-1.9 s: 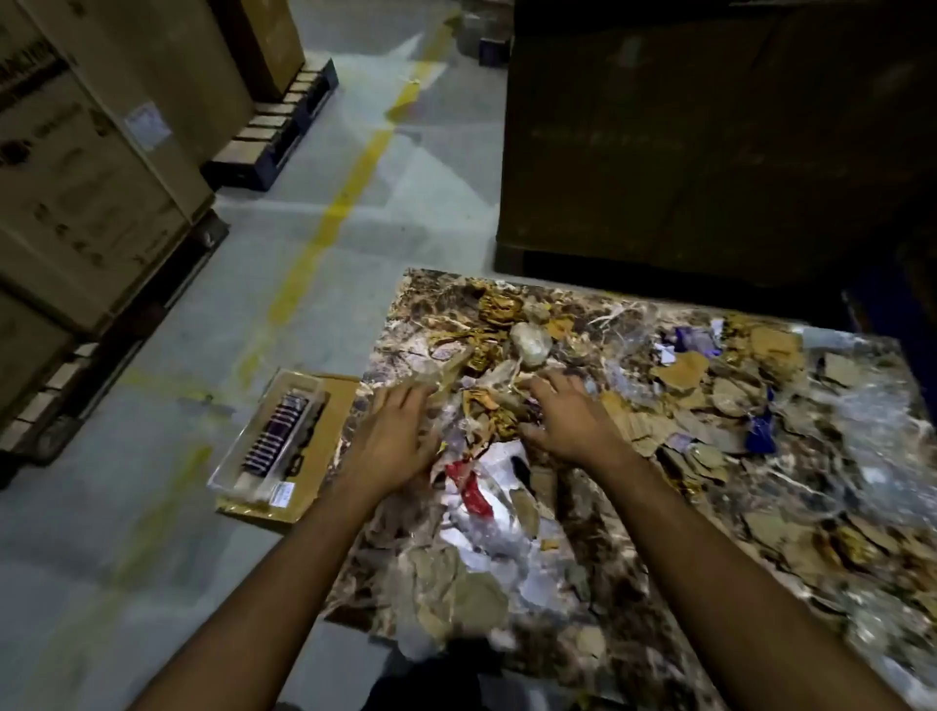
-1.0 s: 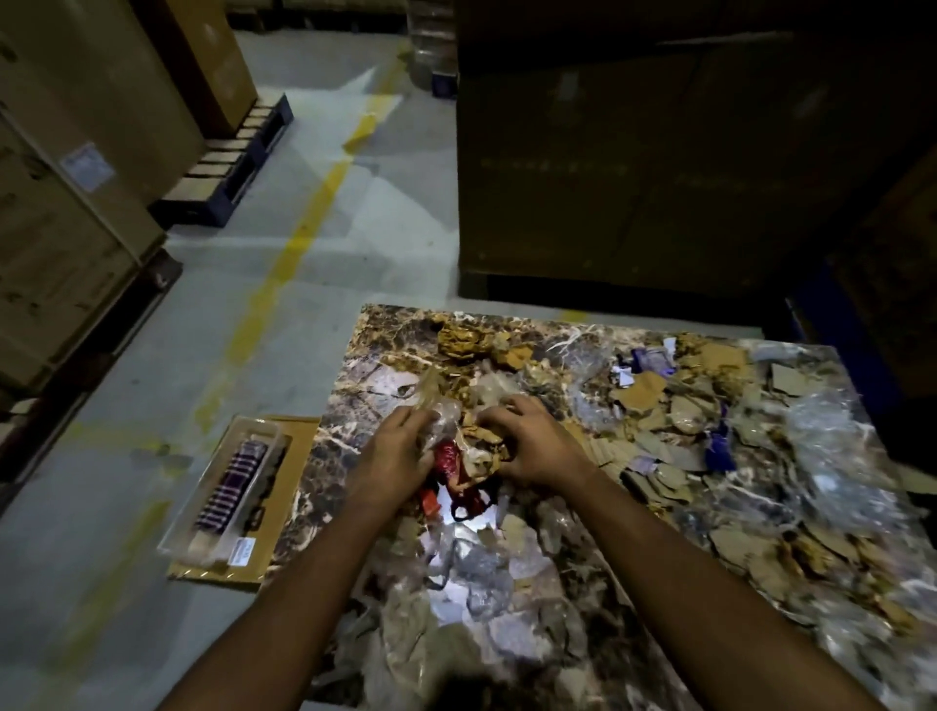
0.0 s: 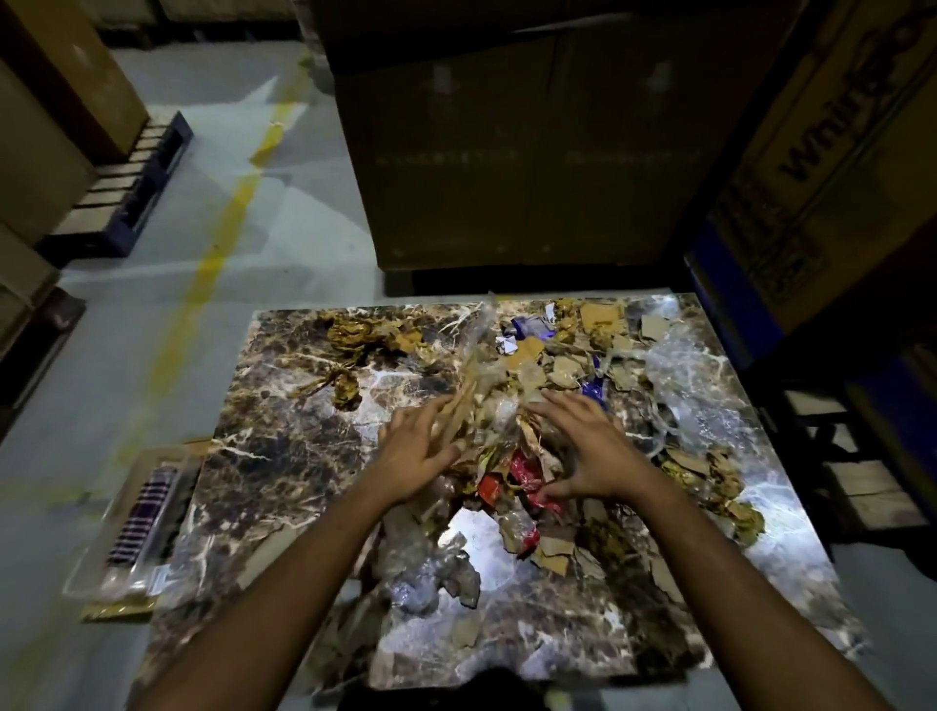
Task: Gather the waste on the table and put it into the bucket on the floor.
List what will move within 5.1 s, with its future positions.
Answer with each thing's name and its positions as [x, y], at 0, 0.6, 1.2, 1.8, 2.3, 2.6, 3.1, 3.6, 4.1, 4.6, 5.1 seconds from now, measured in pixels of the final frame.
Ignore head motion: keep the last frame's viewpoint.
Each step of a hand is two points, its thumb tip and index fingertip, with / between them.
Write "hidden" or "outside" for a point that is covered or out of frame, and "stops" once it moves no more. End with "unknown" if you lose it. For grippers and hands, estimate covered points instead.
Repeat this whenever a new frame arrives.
bunch of scraps with red wrapper: [505, 454] [504, 490] stops
bunch of cardboard and plastic scraps: [410, 564] [305, 618] [305, 556] [323, 489] [500, 389] [521, 428] hidden hidden hidden hidden hidden
crumpled brown tape: [356, 340] [356, 340] [356, 340] [356, 340] [356, 340] [356, 340] [356, 340] [350, 359] [347, 387] [471, 362] [529, 449]
left hand: [464, 444]/[449, 395] [311, 580]/[296, 513] [320, 583]/[298, 527] [313, 505]/[308, 487] [486, 403]/[492, 373] [525, 458]/[508, 389] [419, 408]/[383, 355] [340, 403]/[335, 322] [346, 406]/[333, 377] [473, 395]/[452, 323] [558, 473]/[535, 399]
right hand: [536, 497]/[528, 396] [351, 639]/[306, 549] [355, 564]/[332, 518] [359, 487]/[347, 443] [531, 389]/[532, 356] [524, 474]/[539, 390] [430, 384]/[429, 334] [345, 382]/[343, 316] [340, 411]/[345, 370] [467, 387]/[476, 347] [532, 443]/[537, 408]

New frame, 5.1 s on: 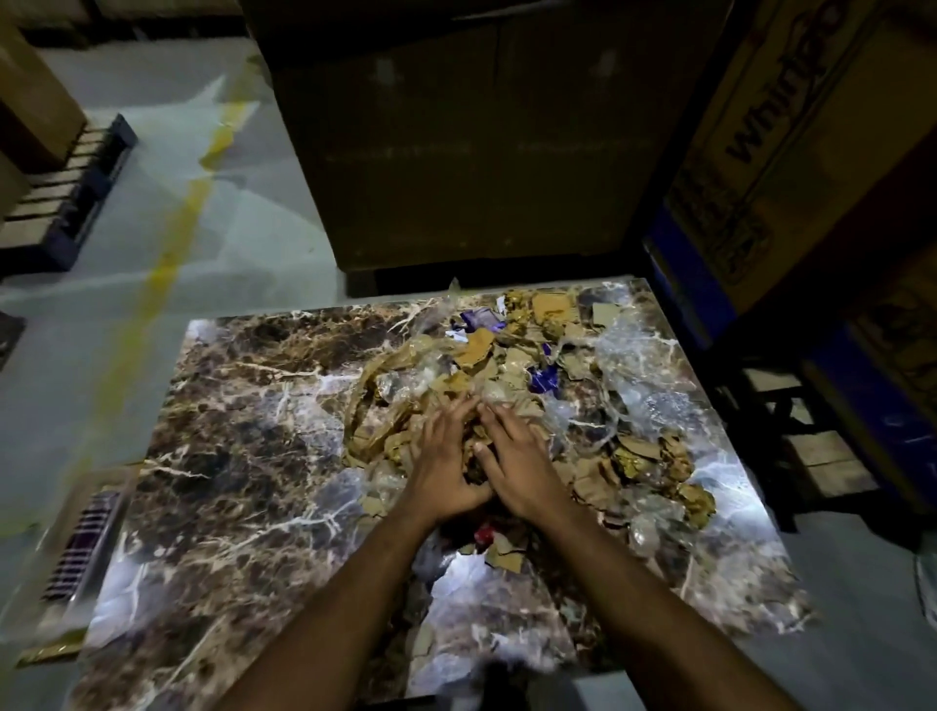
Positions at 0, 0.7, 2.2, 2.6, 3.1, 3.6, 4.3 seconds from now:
crumpled brown tape: [476, 447] [494, 445] hidden hidden hidden hidden hidden
purple wrapper: [482, 320] [477, 315] [462, 398] hidden hidden hidden hidden
bunch of cardboard pieces and tape: [550, 309] [550, 309] [550, 309] [550, 309] [550, 309] [513, 325] [501, 360]
left hand: [502, 471]/[477, 396] [518, 459]/[486, 400] [510, 448]/[453, 413] [513, 467]/[482, 388] [517, 454]/[483, 406] [517, 452]/[484, 410] [514, 459]/[483, 398]
right hand: [476, 442]/[482, 404] [483, 310]/[484, 309] [449, 406]/[452, 393] [489, 422]/[495, 389] [572, 311]/[578, 283] [508, 343]/[502, 306] [507, 382]/[504, 365]

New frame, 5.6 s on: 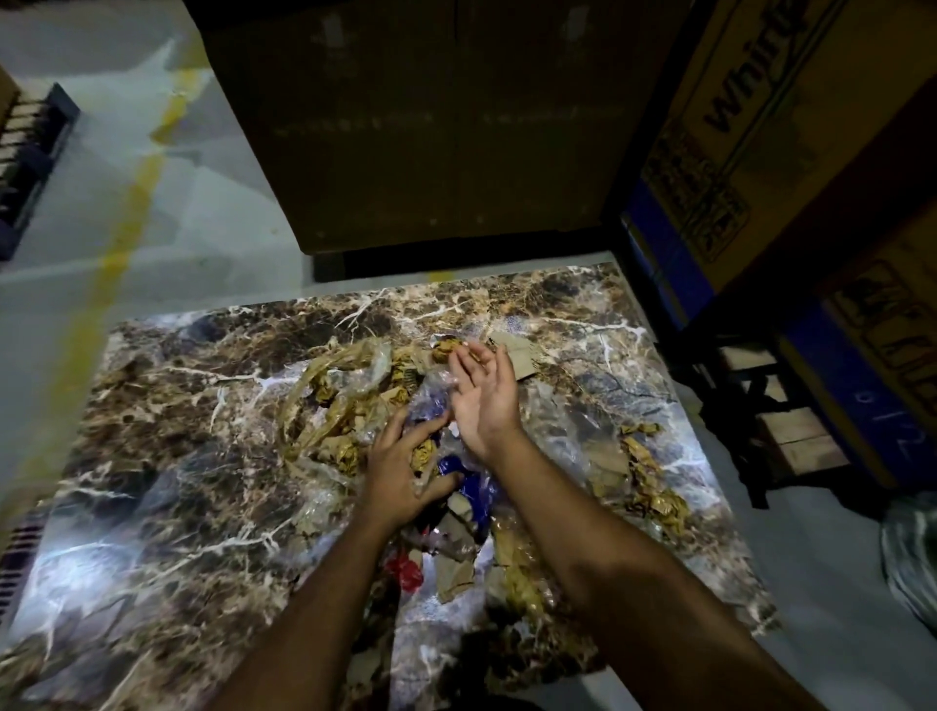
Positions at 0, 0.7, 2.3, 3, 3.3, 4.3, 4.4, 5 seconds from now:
clear plastic wrap: [564, 432] [564, 432] [361, 437] [399, 390] [418, 391] [392, 400] [394, 400] [384, 403]
left hand: [462, 473]/[444, 412] [463, 473]/[447, 423] [419, 519]/[403, 527] [445, 425]/[441, 381] [461, 448]/[460, 407] [457, 448]/[453, 413] stops
right hand: [493, 348]/[459, 349] [728, 533]/[718, 505] [392, 459]/[396, 411] [404, 465]/[448, 382] [484, 427]/[492, 382] [605, 553]/[620, 515] [564, 564]/[588, 528] [491, 634]/[550, 537]

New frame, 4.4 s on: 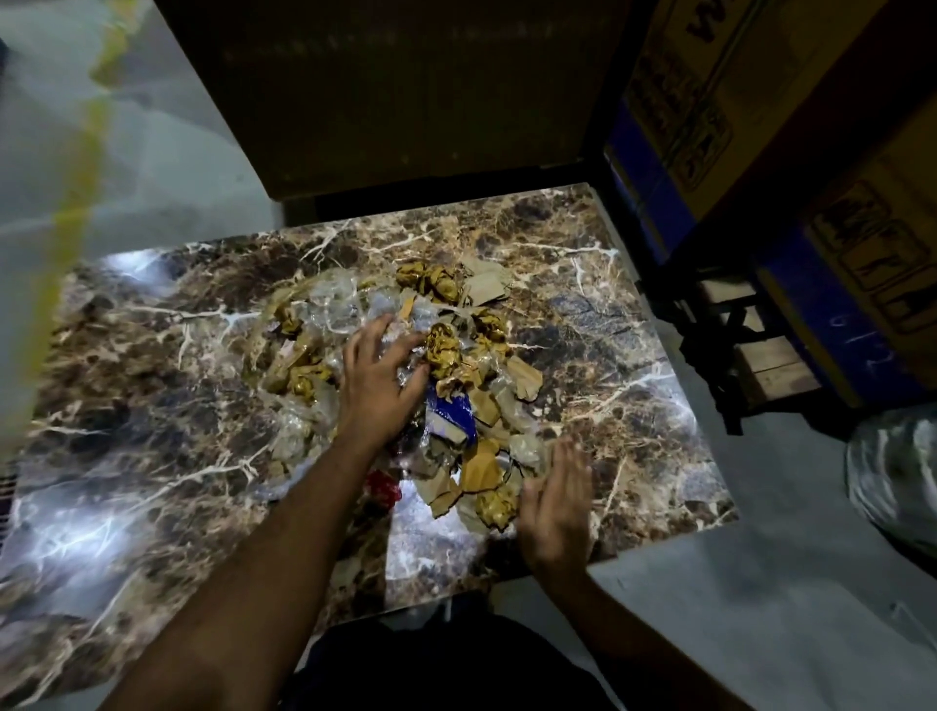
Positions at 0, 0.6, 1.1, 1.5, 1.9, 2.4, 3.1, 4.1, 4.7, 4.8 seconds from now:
clear plastic wrap: [348, 308] [343, 309] [341, 303] [339, 302] [340, 301] [314, 299] [335, 288] [349, 301] [356, 285] [354, 276]
left hand: [425, 367]/[421, 334] [423, 365]/[417, 333] [417, 363]/[409, 328] [416, 361]/[408, 326] [418, 362]/[408, 322] [414, 358]/[402, 314] [410, 340]/[382, 284] [364, 337]/[288, 292] [363, 300]/[330, 273] [359, 291]/[329, 263]
right hand: [533, 471]/[558, 440] [464, 536]/[520, 448] [480, 512]/[498, 425] [526, 404]/[515, 359] [515, 279]/[513, 264] [440, 252]/[427, 259] [460, 301]/[451, 277] [437, 270]/[433, 244] [376, 305]/[378, 284] [373, 296]/[371, 284]

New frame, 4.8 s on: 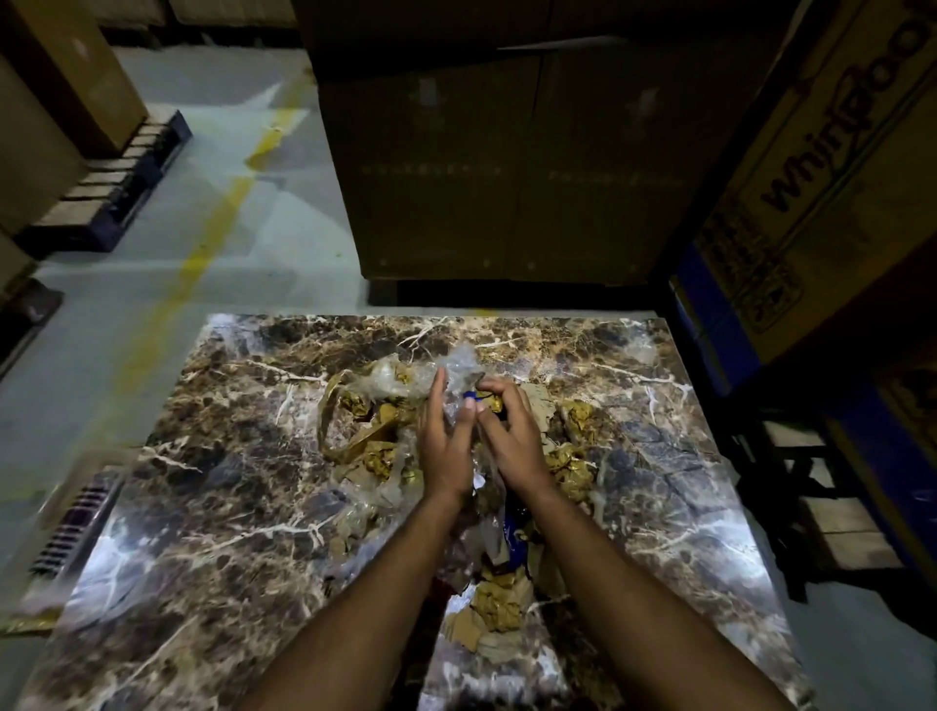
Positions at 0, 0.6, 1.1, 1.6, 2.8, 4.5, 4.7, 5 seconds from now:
clear plastic wrap: [461, 378] [469, 368] [486, 391] [474, 416] [516, 410] hidden [550, 408] [538, 389]
left hand: [467, 395]/[443, 364] [466, 387]/[464, 386] [467, 392]/[469, 394] [447, 379]/[470, 382] [453, 382]/[438, 340] unknown
right hand: [477, 400]/[474, 387] [490, 383]/[475, 368] [476, 407]/[508, 376] [488, 378]/[468, 387] [507, 370]/[534, 353] unknown

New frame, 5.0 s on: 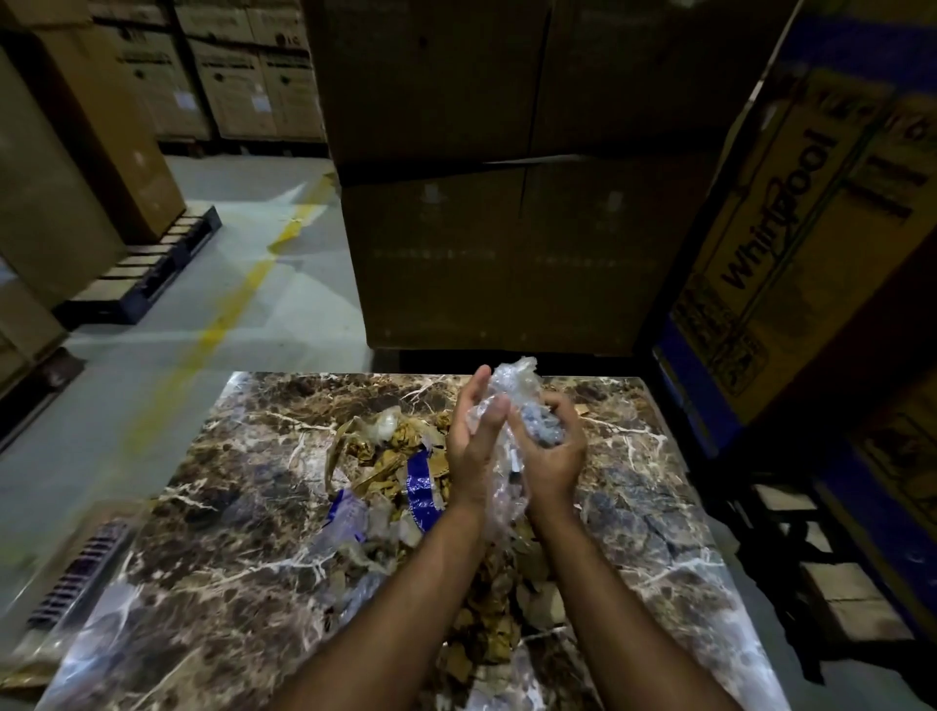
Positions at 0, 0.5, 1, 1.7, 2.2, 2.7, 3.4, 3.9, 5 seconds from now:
clear plastic wrap: [517, 418] [474, 441] [194, 551] outside outside outside outside outside hidden
left hand: [513, 387]/[491, 366] [456, 431]/[458, 425] [167, 545]/[153, 535] outside outside outside outside outside [406, 511]/[377, 481]
right hand: [508, 413]/[526, 402] [452, 448]/[476, 425] [178, 558]/[171, 544] outside outside outside outside outside [450, 475]/[453, 448]

